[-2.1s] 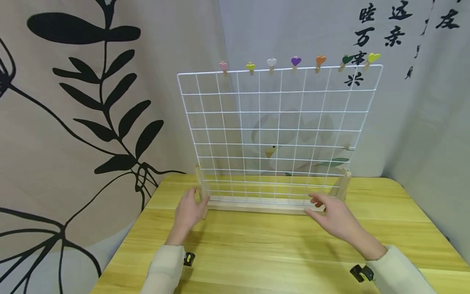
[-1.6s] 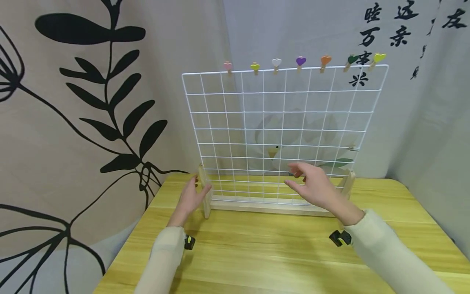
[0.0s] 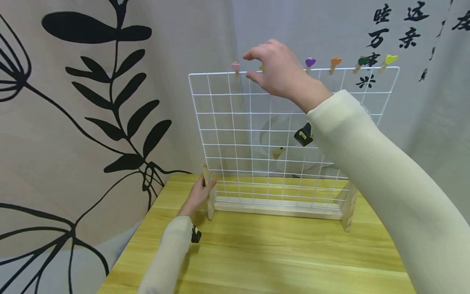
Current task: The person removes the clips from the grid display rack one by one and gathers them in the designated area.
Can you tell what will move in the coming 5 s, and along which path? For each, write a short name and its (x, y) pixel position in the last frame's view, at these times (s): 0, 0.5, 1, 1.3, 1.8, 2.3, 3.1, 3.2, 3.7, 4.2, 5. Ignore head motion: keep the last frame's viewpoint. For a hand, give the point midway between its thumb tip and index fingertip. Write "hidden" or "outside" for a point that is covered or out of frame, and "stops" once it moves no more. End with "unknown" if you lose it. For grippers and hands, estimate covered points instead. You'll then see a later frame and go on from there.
pink heart clip: (236, 68) (236, 68) (235, 67) (235, 68) (238, 61) (263, 68) (335, 151) (340, 162) (361, 194) (366, 213) (365, 217)
right hand: (241, 68) (229, 64) (227, 67) (228, 67) (233, 58) (259, 65) (326, 150) (332, 160) (351, 192) (357, 210) (357, 215)

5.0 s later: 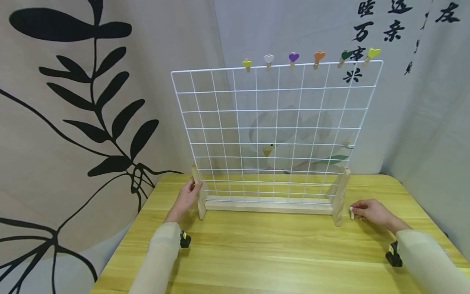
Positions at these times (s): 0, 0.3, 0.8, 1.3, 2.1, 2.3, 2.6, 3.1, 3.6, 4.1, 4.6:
right hand: (345, 209) (344, 210) (344, 210) (349, 209) (344, 191) (333, 177) (313, 147) (276, 109) (257, 67) (243, 64) (242, 67)

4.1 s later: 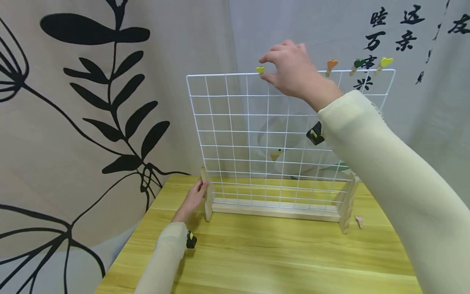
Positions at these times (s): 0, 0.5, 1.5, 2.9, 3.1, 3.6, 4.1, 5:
yellow heart clip: (261, 71) (260, 70) (281, 67) (355, 173) (361, 183) (368, 201) (379, 215) (372, 221)
right hand: (257, 70) (255, 72) (277, 67) (350, 173) (355, 181) (362, 198) (372, 211) (366, 218)

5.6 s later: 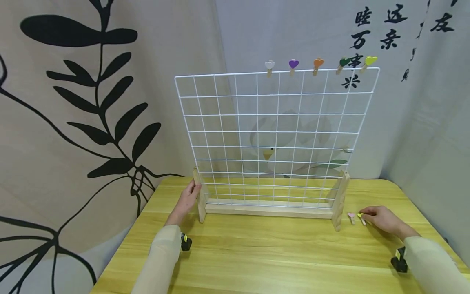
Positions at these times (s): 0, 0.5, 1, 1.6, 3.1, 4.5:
right hand: (356, 214) (357, 213) (360, 202) (353, 171) (276, 63) (271, 59)

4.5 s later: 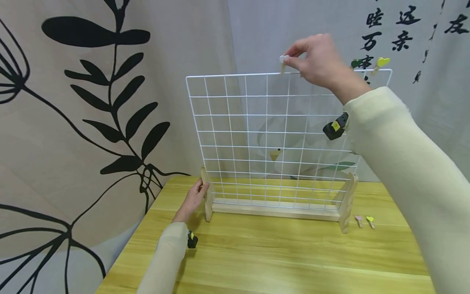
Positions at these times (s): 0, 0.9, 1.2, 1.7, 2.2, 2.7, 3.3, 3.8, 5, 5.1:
white heart clip: (283, 62) (338, 100) (351, 128) (362, 166) (365, 189) (376, 208) (383, 220) stops
right hand: (281, 60) (334, 99) (346, 128) (357, 165) (360, 188) (369, 206) (377, 217) (375, 217) (378, 215) (380, 213)

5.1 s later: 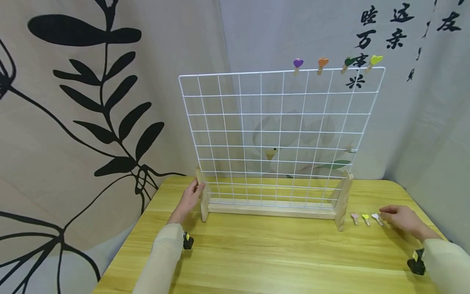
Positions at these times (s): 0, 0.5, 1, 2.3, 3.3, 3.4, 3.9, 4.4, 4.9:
purple heart clip: (298, 64) (298, 64) (298, 64) (298, 64) (298, 65) (298, 64) (312, 54) (326, 96) (345, 143)
right hand: (375, 210) (373, 183) (352, 144) (302, 62) (293, 66) (294, 65) (307, 53) (321, 95) (338, 144)

